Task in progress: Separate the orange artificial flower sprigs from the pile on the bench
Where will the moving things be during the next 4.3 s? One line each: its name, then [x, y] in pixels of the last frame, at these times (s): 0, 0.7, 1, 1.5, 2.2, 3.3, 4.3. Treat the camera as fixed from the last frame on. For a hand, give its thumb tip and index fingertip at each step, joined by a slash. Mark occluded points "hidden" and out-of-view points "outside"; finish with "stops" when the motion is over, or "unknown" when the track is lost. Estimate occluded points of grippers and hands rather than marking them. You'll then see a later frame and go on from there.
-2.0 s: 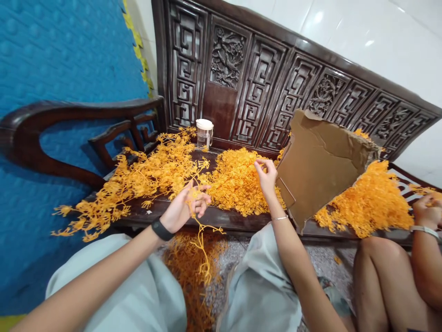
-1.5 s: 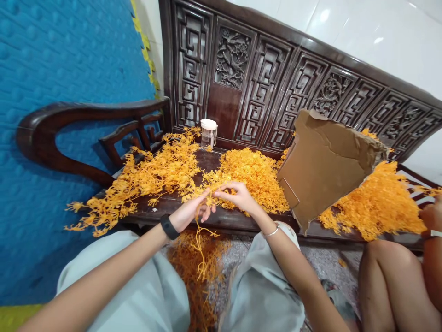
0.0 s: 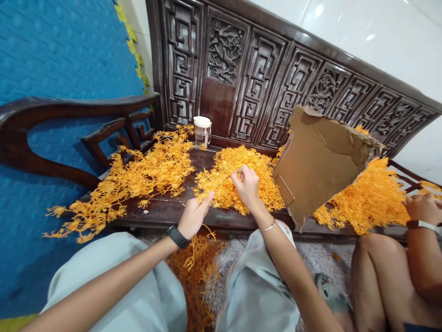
orange branching flower sprig: [204, 205] [212, 206] [209, 205] [199, 201] [193, 207] [197, 202] [201, 198]
left hand: [214, 194]/[203, 212] [221, 203]/[205, 219] [222, 195]/[212, 214] [209, 192]/[207, 206] [203, 200]/[193, 216] [208, 195]/[200, 211] [206, 195]/[202, 213]
right hand: [236, 173]/[237, 179] [288, 161]/[285, 162] [264, 158]/[264, 158] [255, 156]/[253, 158] [228, 185]/[225, 184] [252, 155]/[251, 153] [242, 164]/[238, 166]

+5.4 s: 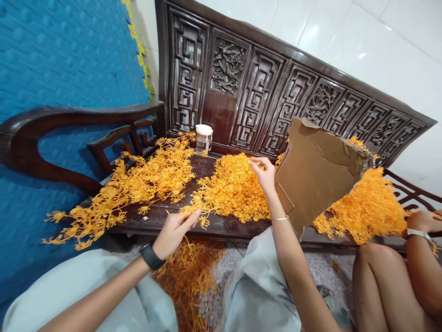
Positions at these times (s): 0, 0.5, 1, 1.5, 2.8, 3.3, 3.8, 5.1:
orange branching flower sprig: [191, 216] [194, 220] [192, 215] [193, 212] [196, 220] [189, 220] [187, 216] [197, 224]
left hand: [200, 213]/[191, 230] [204, 221]/[190, 235] [199, 212]/[193, 229] [201, 207]/[194, 225] [203, 219]/[193, 237] [198, 219]/[184, 233] [195, 212]/[187, 231] [204, 226]/[203, 237]
right hand: [251, 164]/[249, 163] [203, 208]/[200, 205] [208, 200]/[211, 200] [215, 192]/[218, 195] [256, 158]/[254, 158] [248, 161]/[247, 162] [201, 210]/[210, 208] unknown

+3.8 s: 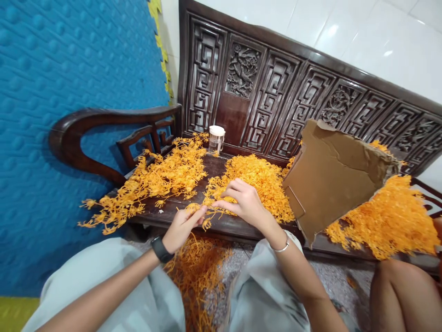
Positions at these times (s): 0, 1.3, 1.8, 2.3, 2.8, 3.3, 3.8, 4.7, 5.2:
orange branching flower sprig: [200, 211] [208, 219] [202, 213] [208, 214] [210, 215] [211, 223] [203, 223] [198, 221] [198, 222]
left hand: [208, 208]/[199, 225] [215, 222]/[214, 232] [210, 213]/[201, 225] [217, 216]/[202, 225] [216, 211]/[207, 226] [220, 224]/[212, 240] [209, 206]/[214, 218] [201, 197]/[204, 207] [206, 203]/[194, 220]

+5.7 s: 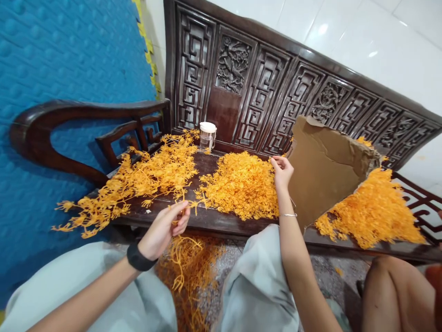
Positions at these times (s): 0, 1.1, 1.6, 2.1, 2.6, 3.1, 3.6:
orange branching flower sprig: [180, 222] [196, 213] [192, 215] hidden hidden hidden hidden
tangled bunch of orange flower sprigs: [162, 169] [162, 169] [162, 169] [162, 169] [162, 169] [156, 171] [153, 161]
left hand: [192, 201]/[188, 216] [192, 189]/[204, 193] [185, 190]/[199, 203] unknown
right hand: [272, 160]/[273, 159] [226, 189]/[220, 185] [209, 202]/[203, 202] [225, 184]/[219, 190] [207, 195]/[206, 202] [191, 201]/[191, 205] [162, 170]/[172, 156]

